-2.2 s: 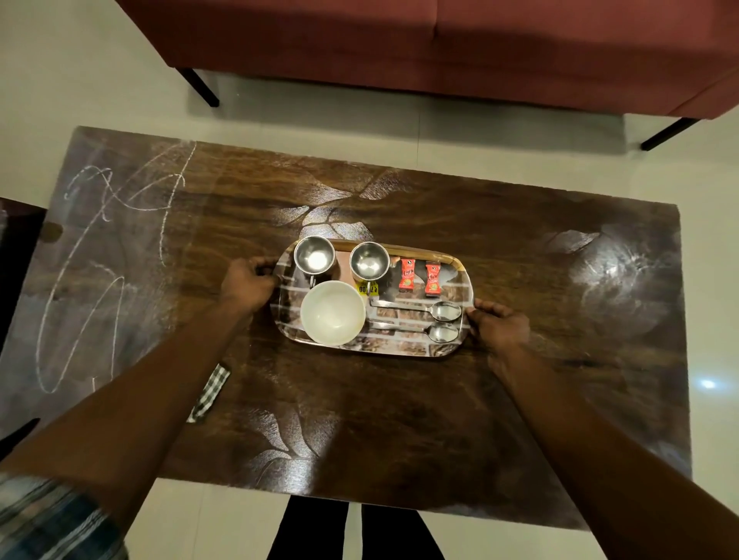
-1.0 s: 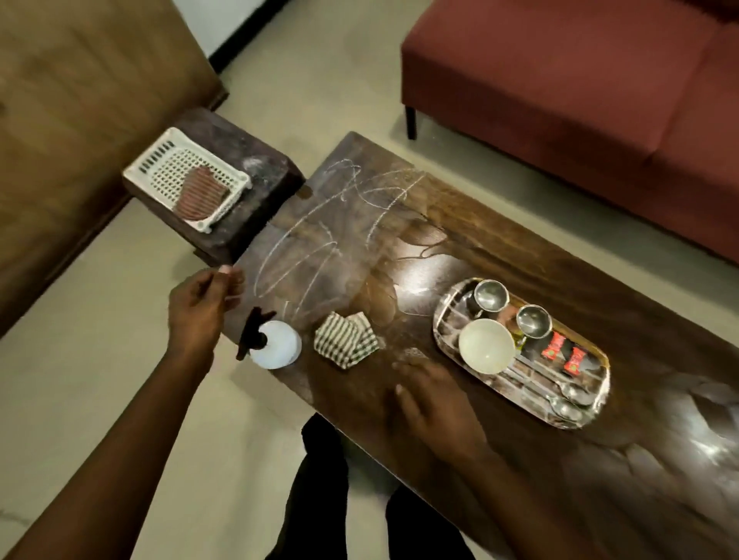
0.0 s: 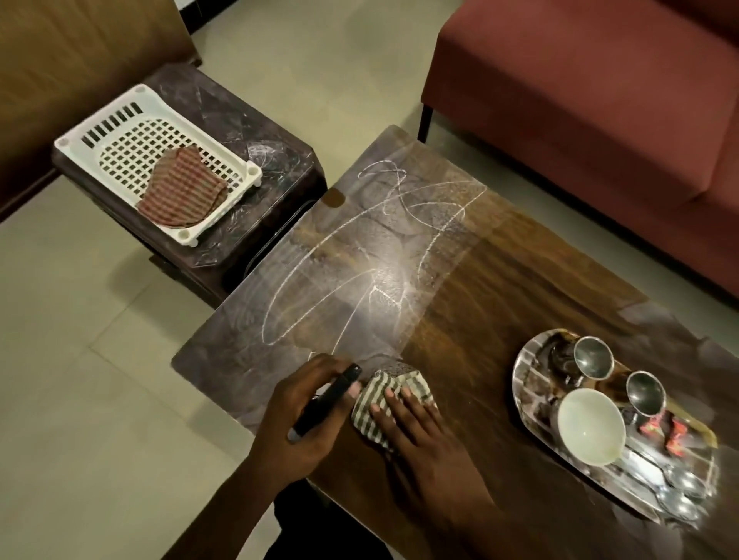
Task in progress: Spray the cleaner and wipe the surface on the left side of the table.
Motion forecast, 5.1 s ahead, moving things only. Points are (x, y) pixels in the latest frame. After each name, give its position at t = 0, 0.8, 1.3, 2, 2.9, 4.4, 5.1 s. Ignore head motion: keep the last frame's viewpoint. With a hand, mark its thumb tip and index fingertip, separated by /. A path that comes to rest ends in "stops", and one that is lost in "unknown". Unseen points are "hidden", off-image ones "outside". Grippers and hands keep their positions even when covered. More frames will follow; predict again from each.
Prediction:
white spray bottle with black nozzle: (321, 410) (303, 383) (303, 349) (268, 335) (261, 322) (171, 470) (161, 489)
green and white checkered cloth: (390, 405) (389, 406) (473, 208) (442, 192) (319, 273) (314, 433) (289, 398)
left hand: (357, 381)/(360, 374) (343, 310)/(336, 330) (346, 276)/(338, 290) (308, 256)/(301, 275) (294, 244)/(290, 253) (218, 401)/(213, 408) (205, 415)/(202, 422)
right hand: (389, 450)/(377, 403) (398, 435)/(378, 401) (454, 231)/(456, 207) (432, 205)/(436, 173) (313, 281)/(292, 261) (323, 466)/(297, 430) (299, 411)/(275, 377)

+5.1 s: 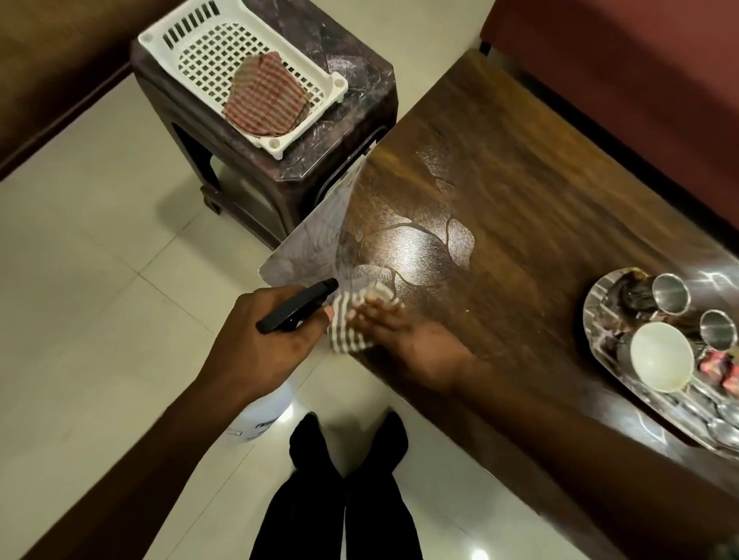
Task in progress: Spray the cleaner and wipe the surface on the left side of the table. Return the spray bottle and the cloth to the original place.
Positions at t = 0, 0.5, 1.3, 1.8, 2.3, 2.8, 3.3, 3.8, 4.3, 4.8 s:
white spray bottle with black nozzle: (271, 375) (233, 353) (226, 347) (233, 347) (298, 388) outside hidden hidden outside outside
green and white checkered cloth: (360, 319) (316, 313) (347, 184) (304, 275) (448, 429) (589, 327) hidden hidden outside (247, 50)
left hand: (322, 307)/(318, 313) (284, 280)/(277, 292) (269, 267)/(270, 270) (278, 270)/(280, 272) (358, 308)/(352, 319) unknown
right hand: (386, 322)/(362, 290) (346, 337)/(306, 312) (352, 209)/(344, 176) (306, 318)/(271, 293) (469, 454)/(441, 419) (655, 348)/(624, 290) unknown

